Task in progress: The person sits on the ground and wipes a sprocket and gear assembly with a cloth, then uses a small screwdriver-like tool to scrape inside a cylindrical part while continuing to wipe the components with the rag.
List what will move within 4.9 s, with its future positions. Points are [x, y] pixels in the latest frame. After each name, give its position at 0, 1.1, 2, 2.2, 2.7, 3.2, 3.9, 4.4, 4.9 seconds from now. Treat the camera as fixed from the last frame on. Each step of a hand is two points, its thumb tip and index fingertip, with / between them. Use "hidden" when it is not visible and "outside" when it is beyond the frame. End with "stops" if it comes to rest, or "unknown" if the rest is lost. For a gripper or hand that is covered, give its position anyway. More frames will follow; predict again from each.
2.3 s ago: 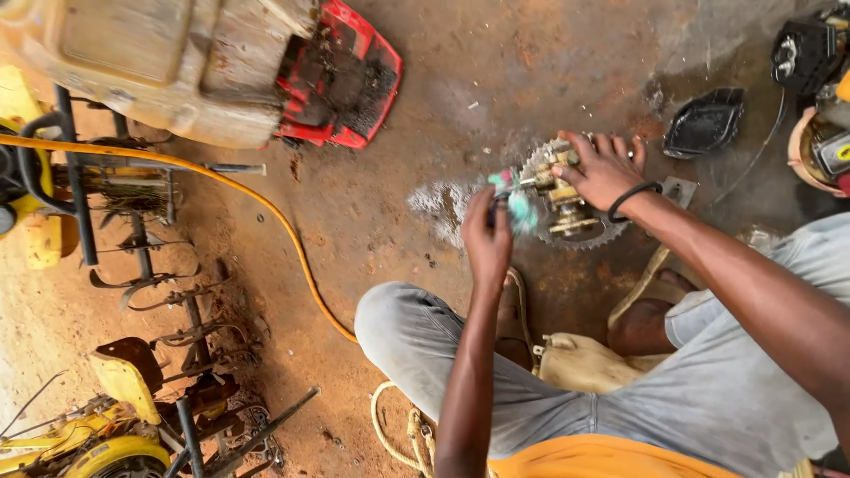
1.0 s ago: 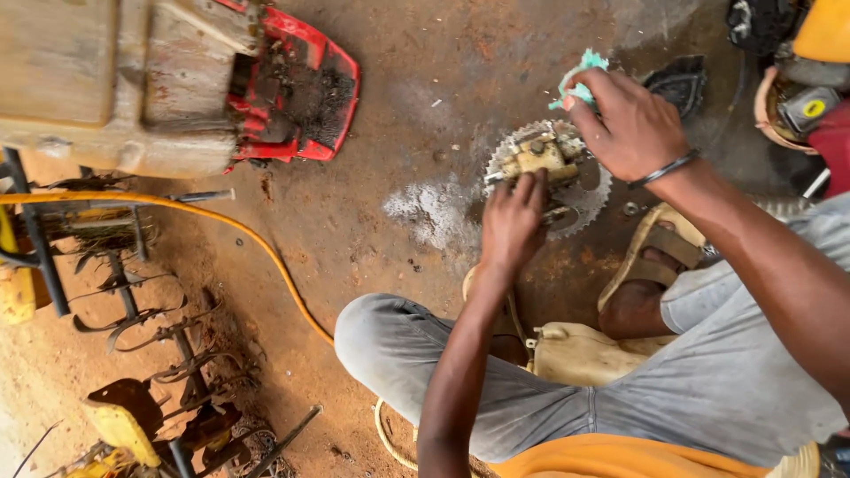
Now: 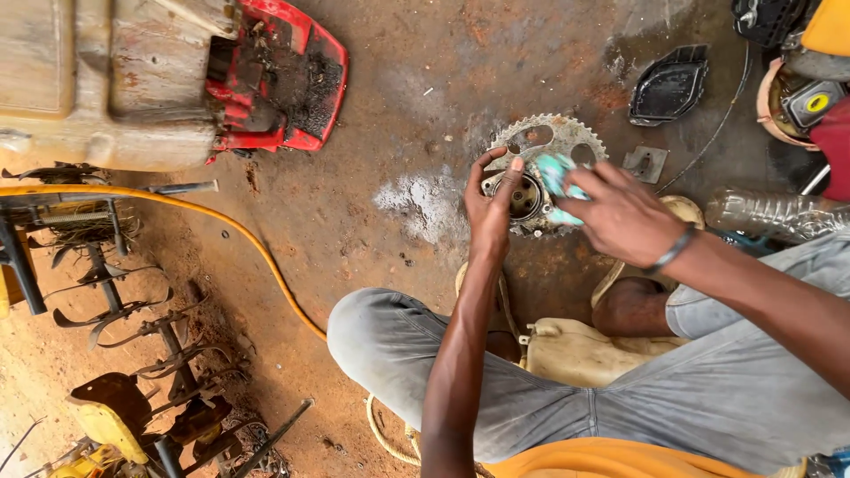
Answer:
teal multicolored rag: [562, 186] [645, 120] [650, 111] [587, 156] [591, 158] [560, 159] [586, 164] [594, 166] [690, 199]
brass pump gear assembly: [529, 197] [538, 187] [548, 187] [546, 198] [553, 188] [555, 184] [577, 184] [586, 185] [605, 178]
left hand: [519, 167]/[502, 153] [533, 159]/[510, 143] [521, 164]/[518, 159] [523, 169]/[523, 166] [534, 161]/[531, 156] [579, 208]/[550, 137] [597, 208]/[584, 137] [608, 216]/[592, 144] [609, 209]/[580, 130]
right hand: [594, 225]/[568, 206] [661, 116]/[647, 115] [637, 163]/[631, 123] [608, 180]/[590, 160] [604, 177]/[610, 156] [564, 180]/[572, 159] [590, 187]/[589, 175] [597, 165]/[613, 139] [692, 177]/[691, 160]

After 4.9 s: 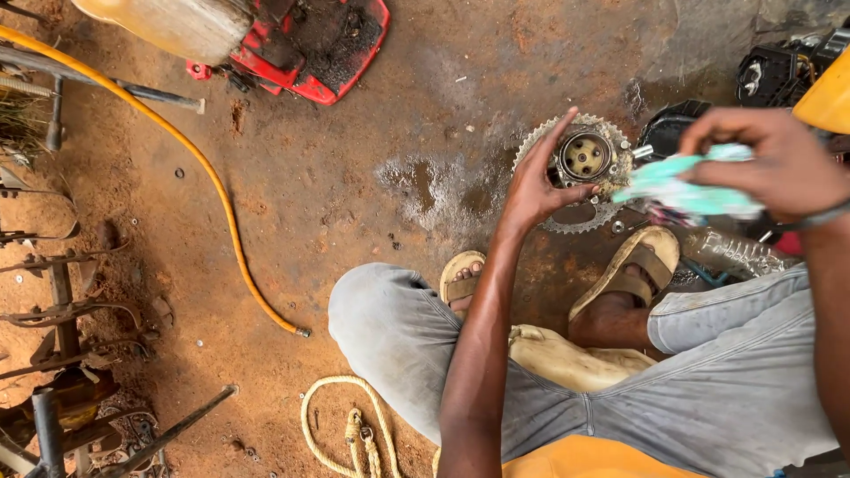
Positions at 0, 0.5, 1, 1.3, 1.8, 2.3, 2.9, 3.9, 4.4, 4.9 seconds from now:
teal multicolored rag: [691, 186] [600, 180] [635, 127] [524, 138] [495, 121] [486, 133] [459, 171] [406, 158] [489, 121] [355, 184]
brass pump gear assembly: [591, 162] [571, 160] [570, 135] [549, 113] [525, 80] [539, 129] [514, 102] [531, 111] [535, 138] [559, 94]
left hand: [596, 194]/[574, 112] [566, 196]/[570, 123] [587, 166]/[574, 95] [507, 124]/[504, 117] [507, 121]/[478, 103] [484, 128]/[475, 109] [434, 166]/[430, 144] [396, 138]/[403, 143] [511, 133]/[487, 86] [355, 174]/[343, 159]
right hand: [694, 165]/[693, 148] [571, 216]/[571, 195] [636, 148]/[642, 124] [575, 122]/[564, 94] [510, 110]/[522, 39] [556, 105]/[583, 76] [536, 65]/[577, 48] [572, 67]/[563, 79] [539, 129]/[567, 61] [536, 127]/[574, 43]

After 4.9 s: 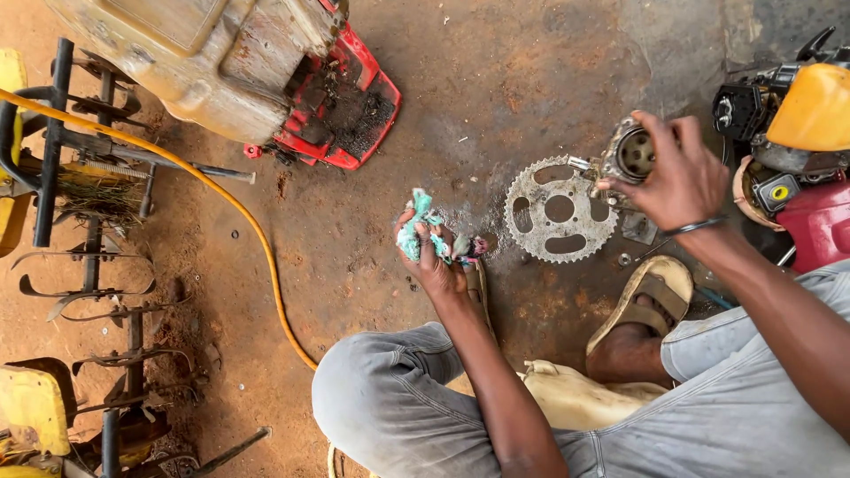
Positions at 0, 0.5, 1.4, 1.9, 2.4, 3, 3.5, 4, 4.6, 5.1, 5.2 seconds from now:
teal multicolored rag: [428, 231] [434, 224] [485, 206] [441, 201] [799, 130] [709, 264] [774, 243] [686, 241] [696, 195] [703, 210] [706, 208]
brass pump gear assembly: [624, 159] [601, 170] [563, 179] [536, 173] [638, 176] stops
left hand: [428, 222]/[420, 209] [417, 210]/[415, 200] [487, 197]/[477, 185] [433, 181]/[449, 172] [589, 255]/[566, 190] unknown
right hand: [602, 190]/[640, 116] [589, 202]/[579, 180] [555, 213]/[553, 215] [524, 224]/[535, 174] outside [699, 260]/[742, 255] [772, 228]/[792, 227] [684, 219]/[695, 212] [704, 173]/[729, 201] [705, 194]/[732, 182] [716, 197]/[734, 176]

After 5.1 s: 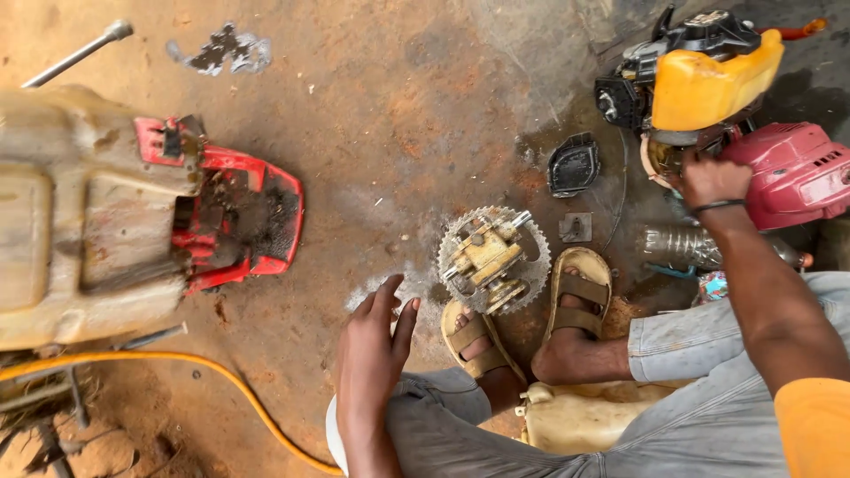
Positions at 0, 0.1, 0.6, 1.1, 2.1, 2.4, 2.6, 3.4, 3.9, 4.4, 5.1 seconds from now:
teal multicolored rag: [680, 199] [681, 197] [688, 182] [665, 216] [553, 201] [484, 239] [431, 281] [474, 272] [431, 285] [452, 368] [398, 322]
flanged metal cylinder: hidden hidden [673, 162] [666, 167] [471, 279] [452, 296] [406, 277] [412, 346] [390, 308] [383, 341] [372, 330]
left hand: [416, 300]/[398, 275] [421, 293]/[404, 269] [488, 268]/[471, 246] [555, 266]/[545, 240] [431, 245]/[484, 258] [395, 272]/[446, 240] [369, 290]/[417, 233] [398, 315]/[385, 253] [350, 292]/[380, 288] [347, 322]/[376, 323] [342, 310]/[370, 316]
right hand: [674, 181]/[699, 157] [688, 179]/[699, 150] [667, 186]/[687, 146] [691, 169]/[661, 165] [541, 226]/[548, 193] [519, 248]/[483, 236] [482, 275]/[446, 278] [465, 278]/[464, 273] [435, 315]/[422, 299] [451, 343]/[423, 349] [420, 353]/[416, 341]

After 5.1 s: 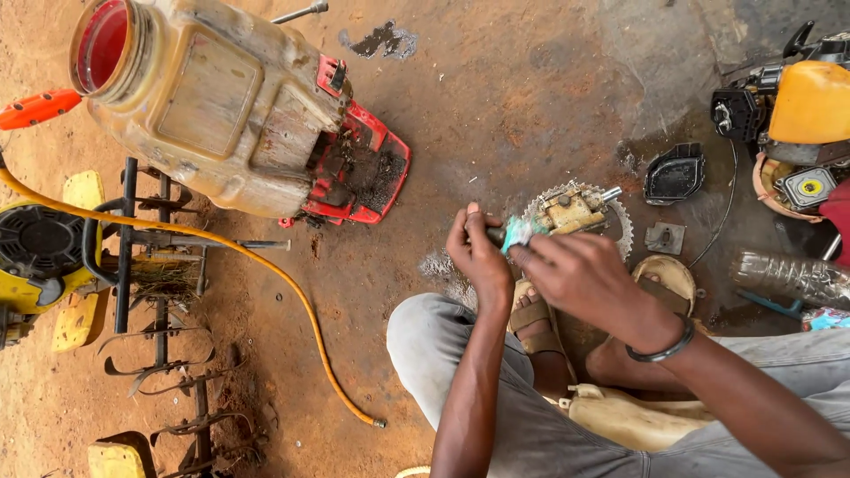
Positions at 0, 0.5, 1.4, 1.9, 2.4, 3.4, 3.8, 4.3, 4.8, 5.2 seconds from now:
teal multicolored rag: [522, 235] [568, 317] [597, 245] [551, 263] [592, 318] [586, 246] [652, 195] [501, 167] [547, 183] [559, 184]
flanged metal cylinder: [495, 235] [517, 246] [482, 246] [528, 243] [536, 258] [543, 222] [521, 202] [497, 217] [524, 208] [535, 217]
left hand: [475, 208]/[497, 223] [489, 223]/[511, 232] [455, 218]/[471, 225] [510, 213]/[527, 233] [510, 228]/[533, 236] [520, 187]/[541, 207] [502, 175]/[514, 184] [493, 172]/[500, 187] [527, 170]/[536, 187] [535, 177]/[544, 191]
right hand: [534, 269]/[533, 257] [559, 288]/[534, 274] [588, 229]/[599, 212] [559, 285]/[547, 258] [579, 274]/[563, 296] [576, 246]/[575, 226] [664, 182]/[657, 193] [620, 179]/[586, 157] [776, 294]/[788, 310] [731, 292]/[737, 286]

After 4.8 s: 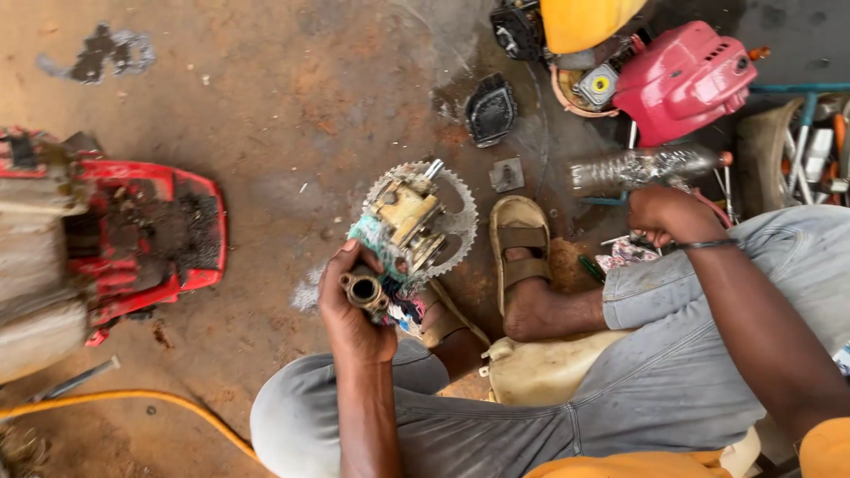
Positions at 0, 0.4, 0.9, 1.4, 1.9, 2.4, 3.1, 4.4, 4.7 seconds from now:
teal multicolored rag: [376, 250] [389, 245] [454, 226] [466, 235] [472, 298] [478, 240] [473, 301] [400, 247] [370, 244]
flanged metal cylinder: [364, 289] [380, 295] [447, 250] [458, 260] [477, 239] [475, 253] [450, 257] [424, 272] [411, 276]
green-handled screwdriver: [591, 270] [591, 270] [591, 244] [590, 217] [504, 329] [437, 415] [471, 384] [468, 371] [474, 378]
left hand: [346, 245]/[366, 259] [359, 250]/[376, 260] [425, 223]/[444, 226] [433, 224]/[458, 240] [445, 218]/[451, 215] [447, 233]/[467, 244] [427, 237]/[443, 255] [390, 263]/[406, 266] [379, 273]/[391, 262]
right hand: [628, 220]/[641, 229] [596, 228]/[598, 219] [618, 257]/[621, 247] [612, 203]/[635, 180] [594, 285]/[578, 286] [583, 304]/[548, 271] [566, 310]/[510, 291] [528, 308]/[495, 282] [522, 329]/[487, 299]

